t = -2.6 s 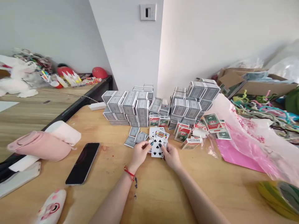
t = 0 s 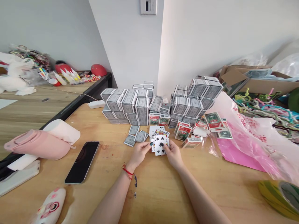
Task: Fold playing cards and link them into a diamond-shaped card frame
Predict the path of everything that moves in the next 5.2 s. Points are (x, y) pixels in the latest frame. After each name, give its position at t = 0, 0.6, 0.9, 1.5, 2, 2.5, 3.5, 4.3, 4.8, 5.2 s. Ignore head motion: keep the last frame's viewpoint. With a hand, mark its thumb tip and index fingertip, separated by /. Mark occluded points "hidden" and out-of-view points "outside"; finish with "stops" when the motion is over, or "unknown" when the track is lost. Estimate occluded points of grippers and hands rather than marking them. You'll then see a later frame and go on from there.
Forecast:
left hand: (153, 144)/(155, 149) (157, 147)/(160, 145) (159, 147)/(158, 147) (157, 145)/(156, 149) (154, 144)/(152, 150) (154, 144)/(153, 152) (151, 144)/(152, 149) (161, 153)/(164, 144) (160, 152)/(163, 146) (151, 145)/(152, 148)
right hand: (163, 144)/(162, 143) (163, 144)/(163, 144) (162, 145)/(163, 144) (162, 146)/(162, 144) (160, 146)/(161, 148) (160, 147)/(161, 150) (162, 146)/(159, 143) (163, 145)/(163, 144) (166, 143)/(164, 147) (161, 147)/(159, 149)

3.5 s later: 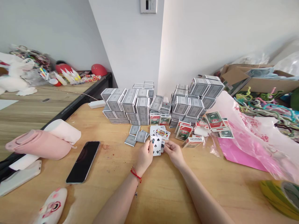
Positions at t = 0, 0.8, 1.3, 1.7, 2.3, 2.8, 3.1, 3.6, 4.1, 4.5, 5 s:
pair of playing cards with black spades: (157, 146) (164, 146) (164, 147) (156, 144) (158, 143) (157, 142) (158, 142) (158, 142) (157, 142) (157, 145) (152, 149)
left hand: (152, 143)/(153, 148) (162, 152)/(165, 144) (160, 152)/(163, 145) (151, 145)/(153, 148) (154, 147)/(155, 147) (153, 146)/(154, 145) (155, 147)/(156, 150) (155, 147)/(156, 147) (156, 145)/(158, 146) (157, 148)/(157, 151) (160, 149)/(161, 144)
right hand: (163, 146)/(160, 142) (164, 145)/(164, 143) (166, 143)/(165, 147) (161, 147)/(160, 149) (164, 146)/(162, 146) (163, 146)/(160, 145) (163, 146)/(161, 146) (164, 146)/(162, 146) (164, 143)/(164, 152) (163, 145)/(162, 154) (159, 150)/(155, 155)

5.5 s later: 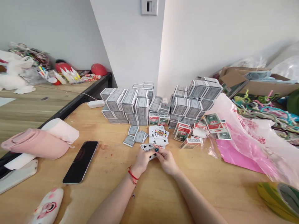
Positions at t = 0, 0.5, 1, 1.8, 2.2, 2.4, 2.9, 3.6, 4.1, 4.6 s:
pair of playing cards with black spades: (149, 151) (149, 150) (149, 150) (158, 145) (157, 146) (157, 146) (157, 147) (157, 150) (157, 150) (157, 152)
left hand: (157, 148)/(158, 147) (155, 146)/(156, 144) (155, 145)/(156, 146) (152, 145)/(152, 138) (152, 146)/(152, 136) (152, 146)/(153, 137) (152, 146)/(152, 137) (152, 146)/(152, 141) (154, 145)/(155, 140) (152, 147)/(155, 146)
right hand: (155, 152)/(152, 158) (154, 153)/(149, 155) (154, 154)/(154, 160) (162, 146)/(158, 144) (161, 147)/(160, 138) (161, 146)/(160, 139) (161, 146)/(160, 141) (161, 146)/(160, 145) (162, 146)/(161, 145) (162, 147)/(162, 148)

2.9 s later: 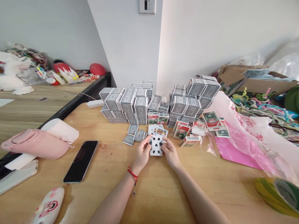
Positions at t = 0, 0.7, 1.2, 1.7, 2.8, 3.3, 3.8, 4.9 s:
pair of playing cards with black spades: (156, 146) (156, 148) (157, 148) (156, 151) (155, 150) stops
left hand: (152, 144)/(152, 136) (152, 144)/(152, 140) (153, 143)/(154, 139) (152, 145)/(154, 145) (152, 146)/(154, 139) (154, 144)/(155, 147) (153, 145)/(154, 150) (153, 145)/(153, 149)
right hand: (161, 144)/(160, 139) (161, 144)/(160, 143) (161, 144)/(160, 143) (161, 146)/(161, 146) (160, 145)/(161, 148) (157, 146)/(159, 150) stops

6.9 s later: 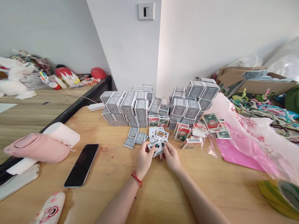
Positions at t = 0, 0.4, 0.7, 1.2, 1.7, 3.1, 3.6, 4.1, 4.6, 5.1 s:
pair of playing cards with black spades: (156, 148) (156, 146) (157, 147) (157, 148) (157, 154) (156, 152) (156, 152) (156, 154) (156, 156) (157, 158)
left hand: (155, 147)/(153, 147) (152, 146)/(150, 148) (153, 147)/(151, 149) (152, 146)/(152, 146) (153, 147)/(157, 145) (152, 147)/(153, 148) (151, 148)/(153, 148) stops
right hand: (163, 145)/(161, 149) (161, 148)/(162, 152) (163, 147)/(161, 148) (162, 148)/(164, 151) (160, 149)/(157, 150) (160, 147)/(161, 147) (160, 149)/(160, 148) (160, 150)/(160, 150) (162, 146)/(157, 147) (158, 149)/(152, 153)

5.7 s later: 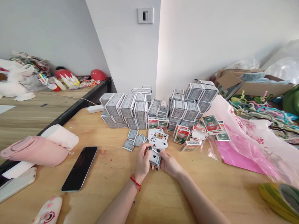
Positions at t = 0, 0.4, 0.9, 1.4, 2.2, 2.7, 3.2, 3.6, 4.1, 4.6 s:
left hand: (150, 150)/(153, 149) (155, 149)/(156, 150) (155, 150)/(157, 150) (155, 150)/(157, 151) (153, 150)/(155, 155) (154, 150)/(156, 154) (152, 148)/(155, 155) (155, 150)/(158, 153) (155, 150)/(159, 152) (152, 149)/(153, 152)
right hand: (158, 151)/(152, 155) (158, 150)/(153, 155) (157, 151)/(153, 156) (157, 153)/(152, 156) (156, 154)/(151, 160) (156, 154)/(153, 163) (155, 156)/(154, 165) (156, 153)/(154, 160) (158, 152)/(154, 157) (155, 153)/(158, 151)

